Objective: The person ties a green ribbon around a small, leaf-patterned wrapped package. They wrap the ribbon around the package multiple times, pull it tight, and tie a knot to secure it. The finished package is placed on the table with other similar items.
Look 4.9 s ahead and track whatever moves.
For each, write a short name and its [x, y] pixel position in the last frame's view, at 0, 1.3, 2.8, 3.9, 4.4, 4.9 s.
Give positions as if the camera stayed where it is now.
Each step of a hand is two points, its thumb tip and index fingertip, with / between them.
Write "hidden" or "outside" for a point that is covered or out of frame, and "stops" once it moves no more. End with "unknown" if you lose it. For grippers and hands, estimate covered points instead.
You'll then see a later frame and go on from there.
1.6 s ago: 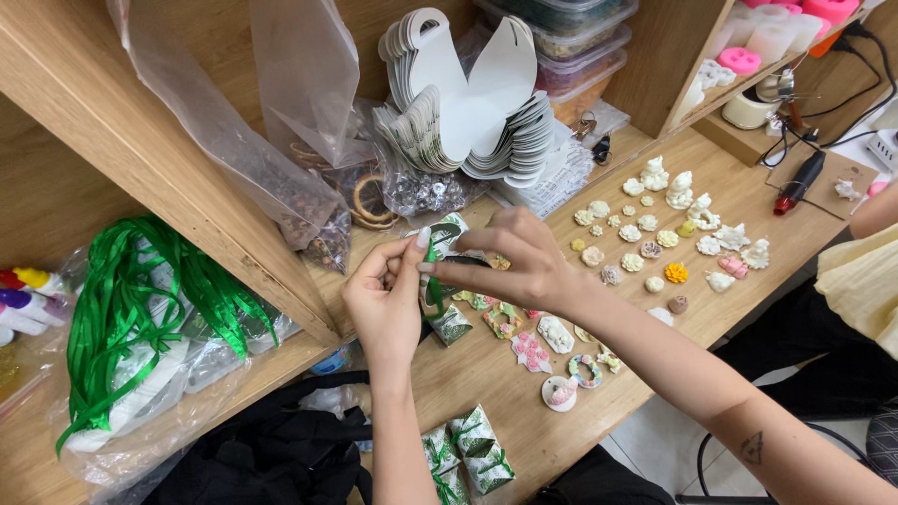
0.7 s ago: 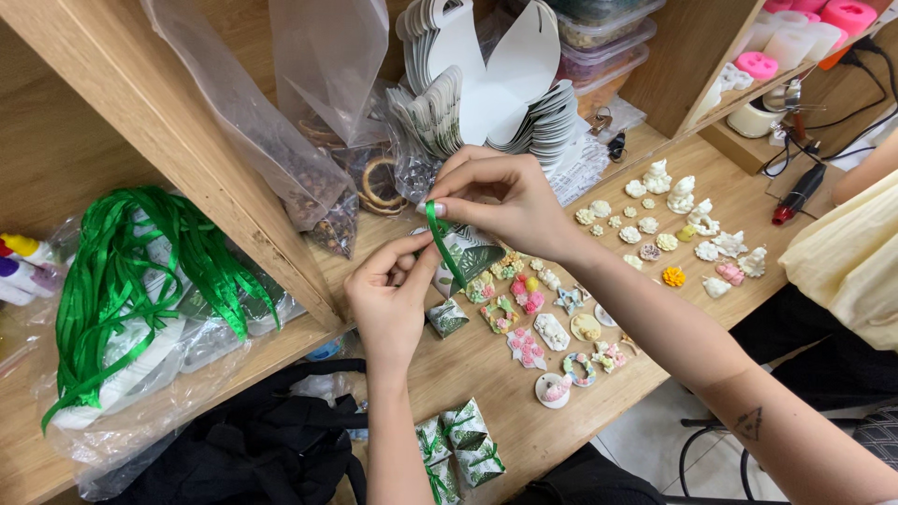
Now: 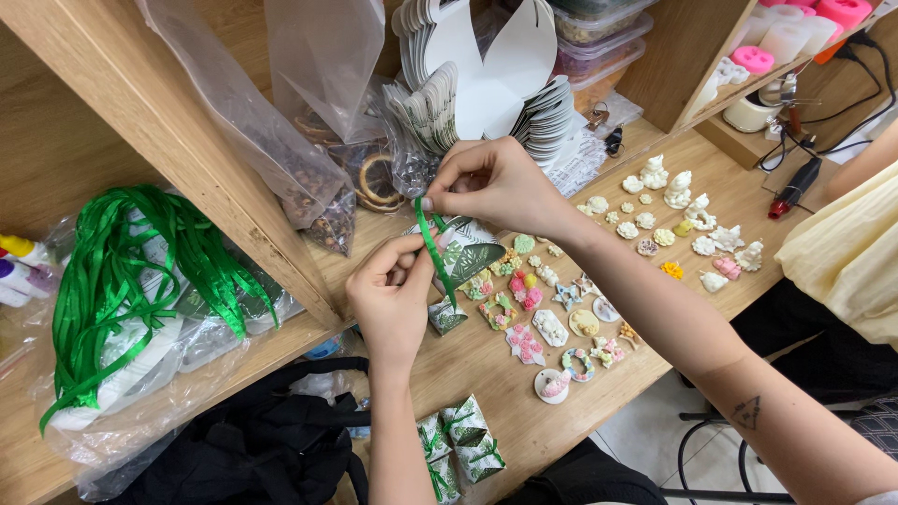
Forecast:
green ribbon: [431, 241] [485, 199] [477, 282] [448, 258] [454, 202] [414, 189]
left hand: [433, 247]/[432, 233] [429, 226]/[432, 229] stops
right hand: [435, 203]/[431, 201] [550, 191]/[510, 203] [527, 349]/[543, 365] [466, 246]/[449, 246] [456, 188]/[446, 180] [430, 174]/[423, 174]

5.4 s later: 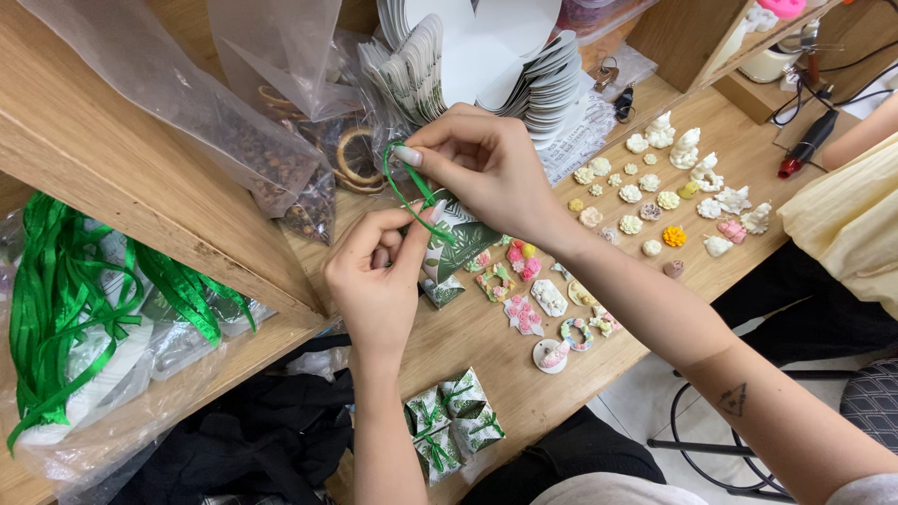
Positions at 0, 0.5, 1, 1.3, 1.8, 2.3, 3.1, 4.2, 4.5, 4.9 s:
green ribbon: [397, 175] [394, 187] [395, 191] [390, 194] [393, 198] [393, 205] [444, 236] [469, 200] [436, 193] [437, 194]
left hand: [427, 217]/[419, 219] [427, 223]/[406, 193] [418, 213]/[416, 202] [417, 210]/[418, 210] [419, 207]/[421, 222] [420, 207]/[423, 222] [419, 206]/[421, 212] stops
right hand: [414, 158]/[409, 155] [423, 176]/[417, 178] [426, 177]/[421, 159] [485, 200]/[475, 185] [475, 225]/[448, 210] [469, 209]/[446, 213] [523, 266]/[518, 250] [464, 188]/[456, 176] [442, 167]/[430, 153] [439, 170]/[428, 159]

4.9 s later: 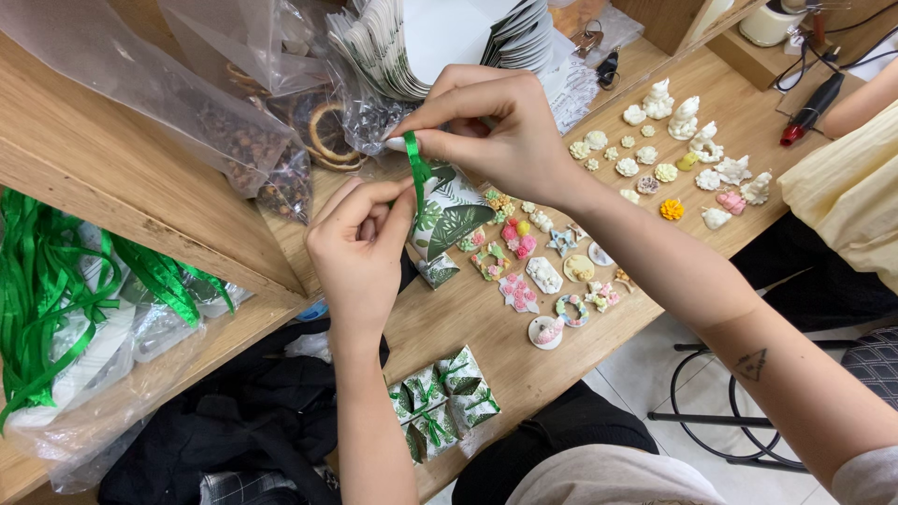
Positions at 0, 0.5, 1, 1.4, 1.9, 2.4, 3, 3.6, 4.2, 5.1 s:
leaf-patterned gift box: [448, 212] [454, 211] [450, 216] [447, 214] [439, 203] [432, 196] [432, 199] [437, 192] stops
green ribbon: [417, 166] [417, 169] [408, 179] [406, 150] [417, 144] [407, 140] [417, 141] [413, 142] [420, 159] [428, 175]
left hand: [414, 192]/[409, 185] [419, 196]/[412, 190] [418, 190]/[402, 167] [415, 183]/[414, 172] [400, 160]/[402, 167] [400, 155]/[404, 160] [406, 158]/[412, 163] stops
right hand: [418, 140]/[406, 128] [421, 140]/[414, 128] [418, 156]/[411, 142] [421, 141]/[411, 111] [491, 161]/[477, 140] [454, 190]/[424, 161] [444, 179]/[433, 160] [458, 202]/[432, 163] [430, 186]/[436, 162] [455, 182]/[452, 172]

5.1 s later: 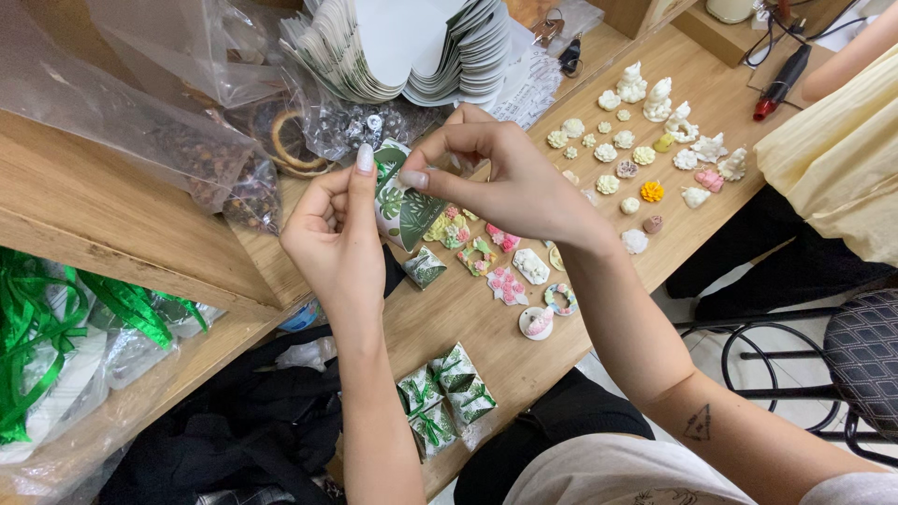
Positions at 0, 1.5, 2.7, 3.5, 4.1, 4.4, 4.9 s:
leaf-patterned gift box: [406, 199] [408, 198] [414, 218] [423, 212] [420, 216] [413, 209] [413, 200]
green ribbon: [389, 177] [405, 175] [429, 207] [404, 158] [393, 154] [390, 147] [383, 128]
left hand: [365, 162]/[377, 171] [369, 163]/[378, 170] [377, 171]/[381, 181] [395, 189]/[387, 178] [393, 183]/[386, 168] [381, 176]/[382, 175] [379, 171]/[380, 172]
right hand: [415, 182]/[413, 172] [452, 196]/[441, 194] [426, 184]/[424, 171] [396, 143]/[402, 140] [398, 148]/[405, 138] [431, 151]/[449, 122] [425, 207]/[412, 169]

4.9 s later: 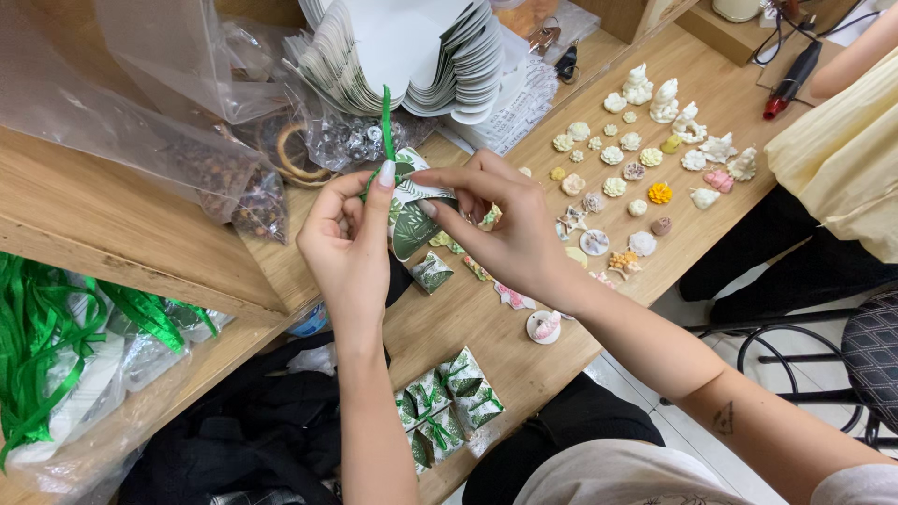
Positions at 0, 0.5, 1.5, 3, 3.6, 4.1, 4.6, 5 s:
green ribbon: [387, 137] [384, 145] [382, 138] [414, 201] [406, 205] [432, 168] [409, 142] [396, 169]
right hand: [428, 214]/[416, 177] [425, 210]/[420, 172] [431, 207]/[420, 174] [488, 214]/[477, 180] [430, 210]/[411, 208] [443, 165]/[445, 151] [424, 122]/[424, 121] [401, 152]/[402, 150]

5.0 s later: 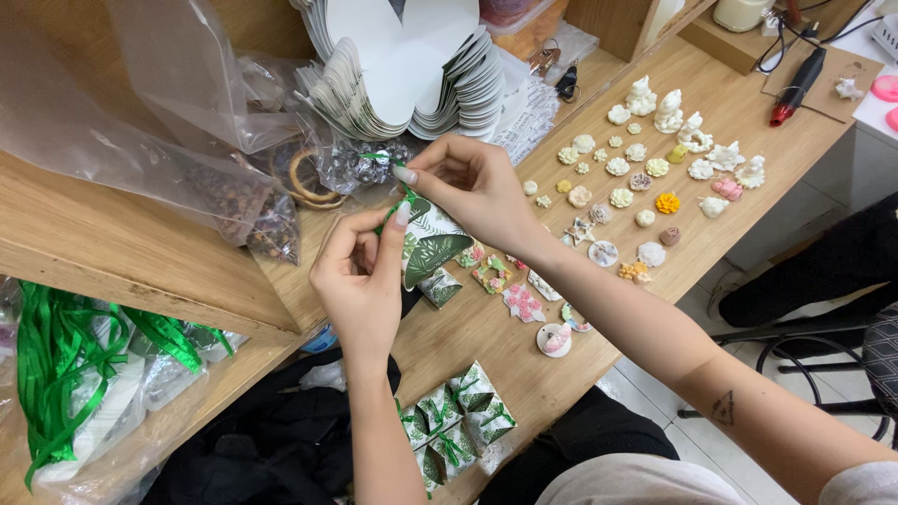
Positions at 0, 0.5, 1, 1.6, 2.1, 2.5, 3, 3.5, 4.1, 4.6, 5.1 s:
leaf-patterned gift box: [431, 240] [429, 243] [426, 244] [423, 243] [411, 243] [409, 243] [403, 238] [402, 229] [400, 230] [397, 237] [396, 240]
green ribbon: [404, 194] [398, 209] [397, 212] [396, 187] [395, 180] [389, 175] [354, 177] [334, 199] [380, 195] [382, 213] [385, 208]
left hand: [401, 218]/[396, 214] [418, 232]/[399, 189] [415, 230]/[408, 195] [404, 211]/[396, 207] [396, 210]/[383, 207] [386, 207]/[370, 210] [370, 196]/[371, 217] [366, 194]/[361, 220] stops
right hand: [409, 177]/[410, 175] [411, 178]/[409, 174] [411, 179]/[413, 176] [405, 178]/[408, 176] [403, 175]/[408, 176] [412, 185]/[428, 153] [406, 236]/[400, 202] [399, 238]/[391, 202] [390, 224]/[394, 196] [401, 202]/[410, 185] [399, 208]/[408, 191]

